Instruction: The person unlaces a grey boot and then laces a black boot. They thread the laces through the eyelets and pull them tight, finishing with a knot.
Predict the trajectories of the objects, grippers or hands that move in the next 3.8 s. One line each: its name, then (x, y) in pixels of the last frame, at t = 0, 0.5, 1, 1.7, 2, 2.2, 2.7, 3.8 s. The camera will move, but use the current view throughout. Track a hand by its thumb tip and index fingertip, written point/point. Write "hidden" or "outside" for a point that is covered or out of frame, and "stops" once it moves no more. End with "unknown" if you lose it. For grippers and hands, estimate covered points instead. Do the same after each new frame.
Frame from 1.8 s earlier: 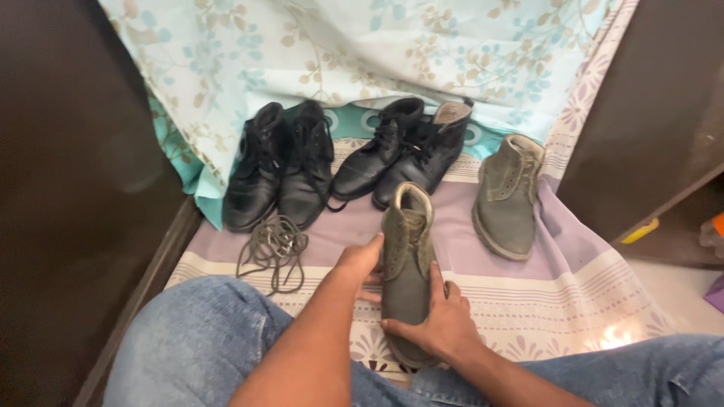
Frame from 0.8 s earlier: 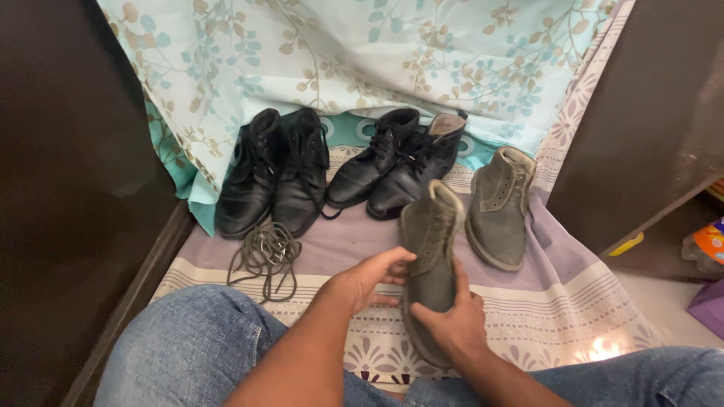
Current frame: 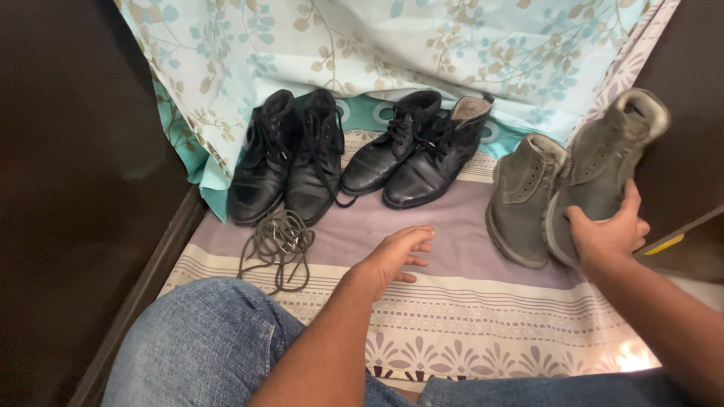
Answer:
grey suede boot: (600, 175) (592, 186) stops
black leather boot with fleece lining: (438, 155) (438, 155) (438, 155) (443, 154) (444, 150) (445, 151) (457, 168) (418, 252)
black shoelace: (436, 147) (436, 147) (436, 147) (436, 147) (436, 147) (436, 147) (459, 151) (419, 229)
left hand: (427, 232)/(430, 231) (429, 237)/(431, 235) (416, 244)/(414, 241) (388, 231)/(386, 238) (387, 232)/(387, 236) (390, 232)/(389, 236) (392, 233)/(391, 233) (412, 261)/(384, 232)
right hand: (567, 214)/(630, 182) (570, 227)/(610, 212) (485, 253)/(512, 218) (409, 189)/(402, 214) (415, 187)/(407, 205) (415, 187)/(409, 206) (441, 211)/(433, 216) (415, 297)/(448, 271)

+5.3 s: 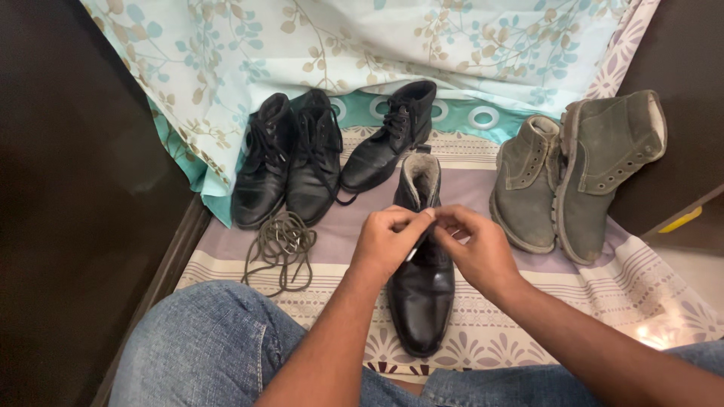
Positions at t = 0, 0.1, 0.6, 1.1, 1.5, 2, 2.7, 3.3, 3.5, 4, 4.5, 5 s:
black shoelace: (425, 228) (427, 227) (435, 215) (436, 215) (438, 219) (438, 221) (435, 234) (427, 226) (428, 225) (429, 220) (434, 209) (442, 208)
left hand: (428, 217)/(424, 225) (421, 212)/(421, 216) (424, 225)/(415, 209) (424, 222)/(415, 210) (425, 223)/(415, 209) (424, 224)/(416, 210) (419, 218)/(406, 215) (426, 229)/(414, 221) (419, 232)/(414, 222) (414, 222)/(405, 213) (396, 210)/(379, 215) (408, 222)/(410, 207)
right hand: (437, 231)/(435, 214) (439, 229)/(434, 216) (464, 206)/(453, 211) (481, 193)/(470, 197) (494, 180)/(481, 189) (479, 189)/(469, 196) (468, 236)/(486, 237) (437, 224)/(437, 212) (440, 221)/(441, 215) (450, 212)/(450, 211) (466, 198)/(475, 192) (511, 179)/(513, 172)

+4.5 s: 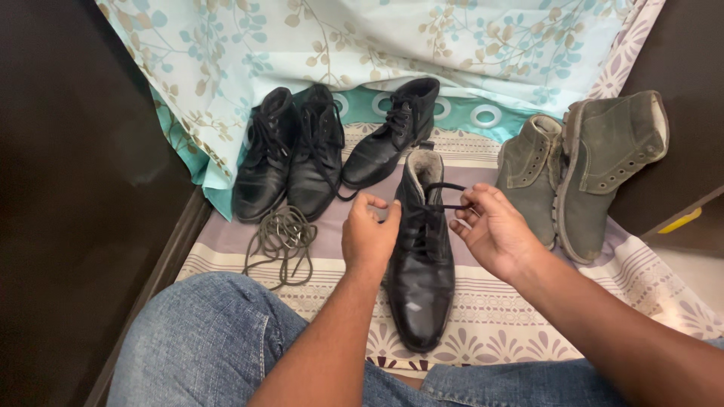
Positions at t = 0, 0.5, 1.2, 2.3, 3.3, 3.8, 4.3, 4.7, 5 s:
black shoelace: (436, 206) (444, 204) (446, 216) (436, 214) (434, 222) (431, 226) (435, 220) (432, 208) (430, 209)
left hand: (398, 206)/(381, 211) (409, 218)/(412, 203) (418, 227)/(411, 215) (422, 232)/(411, 219) (426, 228)/(418, 217) (433, 237)/(422, 225) (424, 229)/(415, 225) (398, 203)/(385, 201) (371, 208)/(358, 209)
right hand: (469, 194)/(477, 190) (514, 176)/(516, 170) (515, 206)/(509, 211) (451, 215)/(449, 207) (450, 214)/(453, 214) (438, 233)/(440, 223) (452, 223)/(455, 219) (487, 208)/(488, 210) (492, 211)/(490, 214)

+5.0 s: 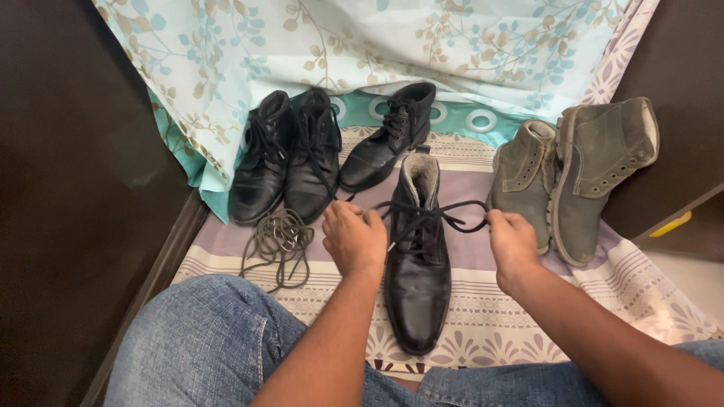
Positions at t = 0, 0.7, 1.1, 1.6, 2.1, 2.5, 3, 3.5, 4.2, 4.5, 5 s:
black leather boot with fleece lining: (419, 258) (420, 258) (420, 258) (418, 257) (418, 257) (420, 257) (422, 256) (420, 253) (412, 245) (414, 242) (420, 246)
black shoelace: (428, 213) (429, 231) (429, 226) (423, 223) (424, 225) (424, 225) (431, 225) (432, 229) (421, 226) (421, 221) (425, 221)
left hand: (369, 212)/(356, 212) (426, 254)/(415, 240) (413, 220)/(401, 216) (339, 196)/(333, 197) (379, 211)/(373, 178) (420, 226)/(424, 198) (423, 229)/(426, 201) (431, 211)/(426, 207) (423, 199)/(420, 195) (426, 190)/(421, 187) (428, 193)/(425, 190)
right hand: (489, 215)/(487, 217) (442, 241)/(444, 229) (455, 228)/(459, 220) (514, 207)/(516, 211) (452, 224)/(449, 186) (435, 223)/(437, 199) (447, 218)/(458, 201) (442, 214)/(457, 191) (431, 214)/(431, 182) (437, 210)/(437, 185) (445, 217)/(445, 194)

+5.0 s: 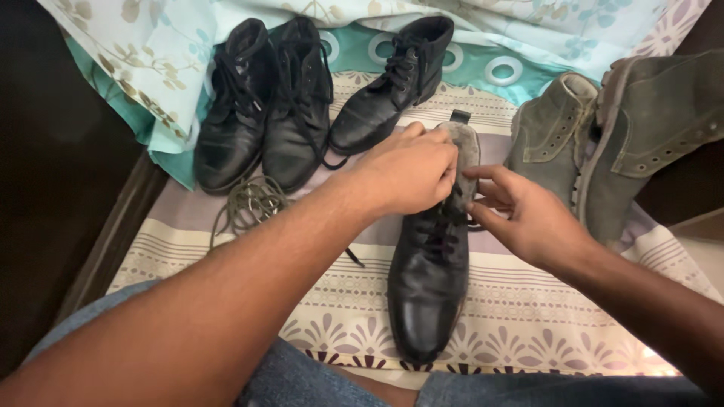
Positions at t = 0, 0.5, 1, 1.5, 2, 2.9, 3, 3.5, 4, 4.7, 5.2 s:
black shoelace: (442, 215) (446, 221) (447, 220) (440, 211) (440, 214) (437, 213) (435, 211) (428, 194) (434, 214) (436, 216) (424, 200)
left hand: (448, 178)/(443, 172) (457, 194)/(445, 189) (451, 189)/(447, 186) (437, 167)/(431, 164) (443, 172)/(439, 160) (437, 169)/(431, 168) (429, 166)/(425, 164) (402, 148)/(383, 144) (441, 167)/(437, 151) (440, 181)/(436, 177) (411, 152)/(406, 146)
right hand: (470, 210)/(469, 178) (471, 206)/(470, 168) (472, 209)/(466, 170) (471, 209)/(471, 171) (467, 212)/(467, 166) (491, 196)/(470, 168) (492, 197)/(468, 168) (504, 199)/(466, 171) (499, 199)/(466, 168) (501, 201)/(464, 168) (511, 204)/(468, 170)

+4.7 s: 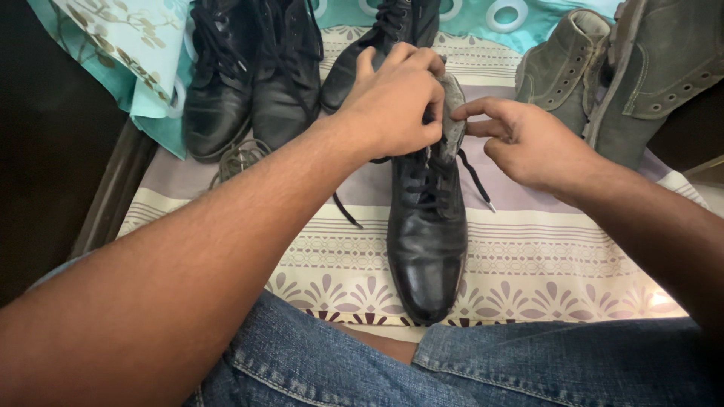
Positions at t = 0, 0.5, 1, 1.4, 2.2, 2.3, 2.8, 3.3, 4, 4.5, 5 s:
black shoelace: (425, 167) (412, 150) (411, 147) (425, 172) (419, 163) (415, 160) (404, 154) (408, 168) (404, 170) (365, 167) (366, 199)
left hand: (429, 130)/(424, 126) (397, 99)/(393, 94) (381, 95)/(371, 92) (436, 141)/(434, 122) (427, 120)/(419, 120) (419, 115)/(415, 114) (392, 91)/(384, 90) (432, 116)/(434, 94) (419, 119)/(415, 123) (343, 56)/(335, 82) (415, 122)/(364, 126)
right hand: (492, 149)/(454, 116) (502, 151)/(458, 118) (497, 150)/(460, 119) (485, 149)/(459, 114) (482, 151)/(458, 115) (482, 152)/(457, 116) (485, 155)/(456, 119) (490, 155)/(458, 119) (493, 155)/(459, 121) (457, 143)/(438, 131) (440, 164)/(438, 155)

